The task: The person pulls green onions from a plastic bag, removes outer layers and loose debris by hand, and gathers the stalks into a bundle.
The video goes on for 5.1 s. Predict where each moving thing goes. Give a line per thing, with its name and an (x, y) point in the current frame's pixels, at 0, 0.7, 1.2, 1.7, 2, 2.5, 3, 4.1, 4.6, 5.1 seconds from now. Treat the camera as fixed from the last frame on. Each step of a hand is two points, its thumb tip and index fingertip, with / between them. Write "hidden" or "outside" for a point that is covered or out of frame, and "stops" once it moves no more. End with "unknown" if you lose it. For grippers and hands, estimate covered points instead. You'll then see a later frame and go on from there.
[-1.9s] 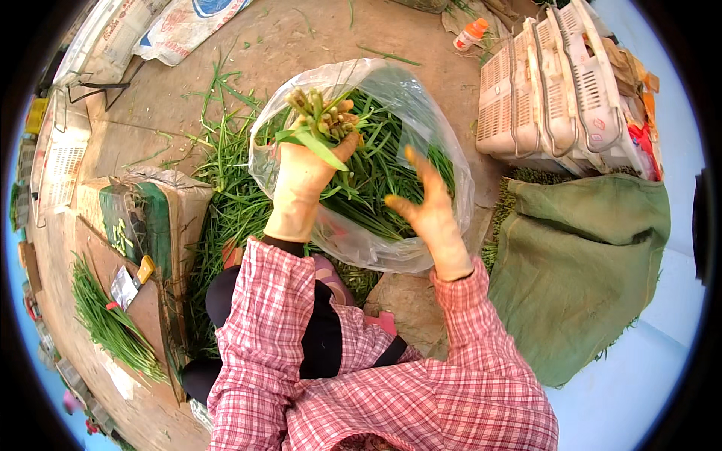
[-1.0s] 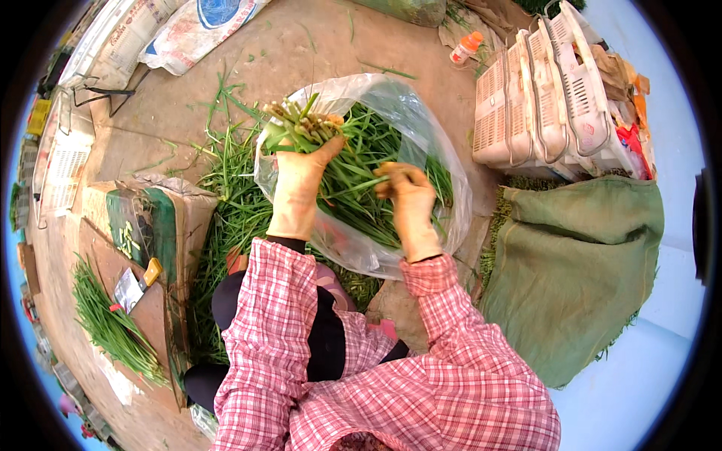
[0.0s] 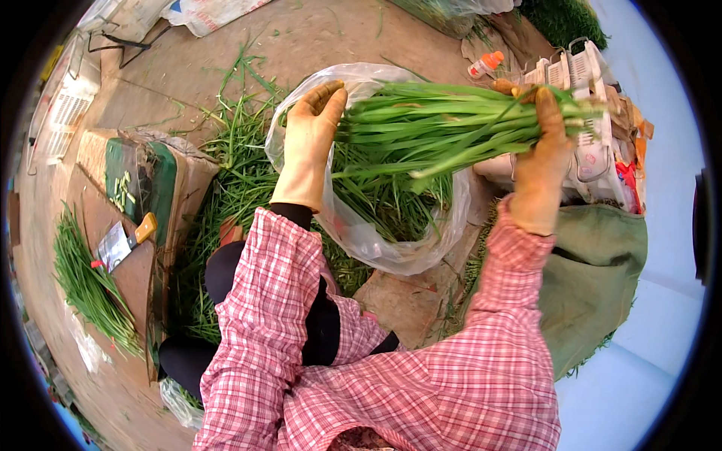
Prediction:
bunch of green onions: (463, 124) (414, 196) (399, 36) hidden (47, 189) (37, 175) (24, 232) (130, 391) (155, 411) (177, 449)
left hand: (343, 92)/(339, 84) (383, 178)/(468, 185) (407, 191)/(355, 101) unknown
right hand: (532, 89)/(520, 88) (396, 303)/(415, 285) (423, 209)/(408, 122) unknown

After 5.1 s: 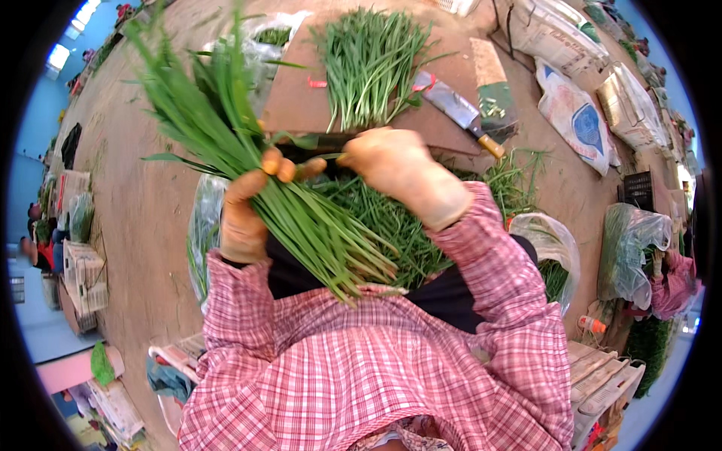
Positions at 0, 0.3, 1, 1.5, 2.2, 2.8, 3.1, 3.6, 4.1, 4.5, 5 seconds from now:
bunch of green onions: (262, 186) (223, 188) (284, 174) (284, 173) (279, 170) (279, 168) (274, 174) (280, 173) (272, 179) (282, 174) (285, 169)
reddish cloth rag: (446, 208) (446, 208) (446, 208) (446, 208) (407, 180) (386, 183) (434, 205) (396, 189) (416, 203) (402, 202) (397, 200)
left hand: (258, 176)/(258, 123) (192, 178)/(181, 144) (272, 167)/(250, 134) (259, 161)/(242, 130) (276, 168)/(256, 137) (270, 161)/(252, 132) (271, 170)/(254, 137) (295, 174)/(274, 143) (263, 176)/(242, 149) (284, 172)/(263, 145) (270, 165)/(248, 139)
right hand: (366, 157)/(362, 150) (421, 213)/(422, 197) (376, 201)/(375, 189) (405, 201)/(401, 193) (409, 202)/(408, 181) (381, 192)/(371, 177) (430, 199)/(425, 190) (381, 190)/(394, 180) (417, 188)/(414, 182) (381, 196)/(385, 178) (396, 189)/(387, 184)

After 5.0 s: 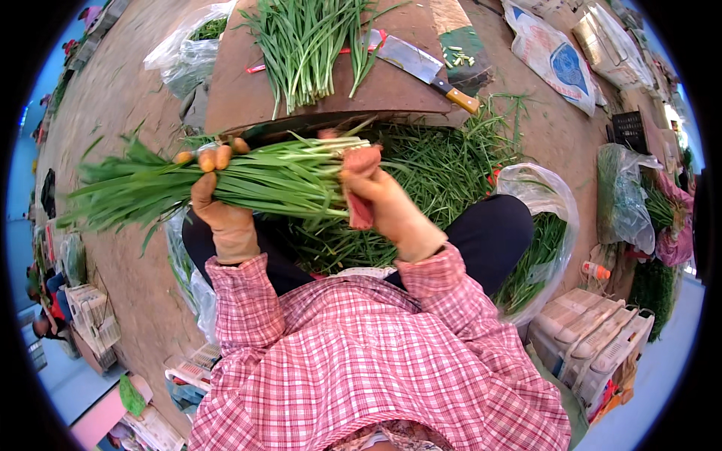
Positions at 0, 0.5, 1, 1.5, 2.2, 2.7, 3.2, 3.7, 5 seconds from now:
bunch of green onions: (226, 180) (211, 175) (217, 170) (211, 176) (192, 176) (198, 169) (220, 169) (214, 164) (227, 169)
reddish cloth rag: (360, 180) (346, 179) (330, 180) (339, 165) (410, 138) (337, 169) (313, 194) (313, 183) (345, 190)
left hand: (208, 181)/(181, 160) (195, 172)/(170, 152) (188, 161)/(175, 143) (196, 168)/(187, 145) (168, 164)/(167, 154) (176, 159)/(174, 152) (199, 153)/(197, 145) (186, 154)/(182, 148) (221, 148)/(219, 142)
right hand: (355, 169)/(347, 164) (333, 175)/(336, 170) (342, 184)/(325, 162) (336, 181)/(332, 155) (412, 154)/(410, 135) (360, 176)/(358, 151) (334, 179)/(330, 179) (335, 140)/(342, 117) (323, 159)/(335, 143)

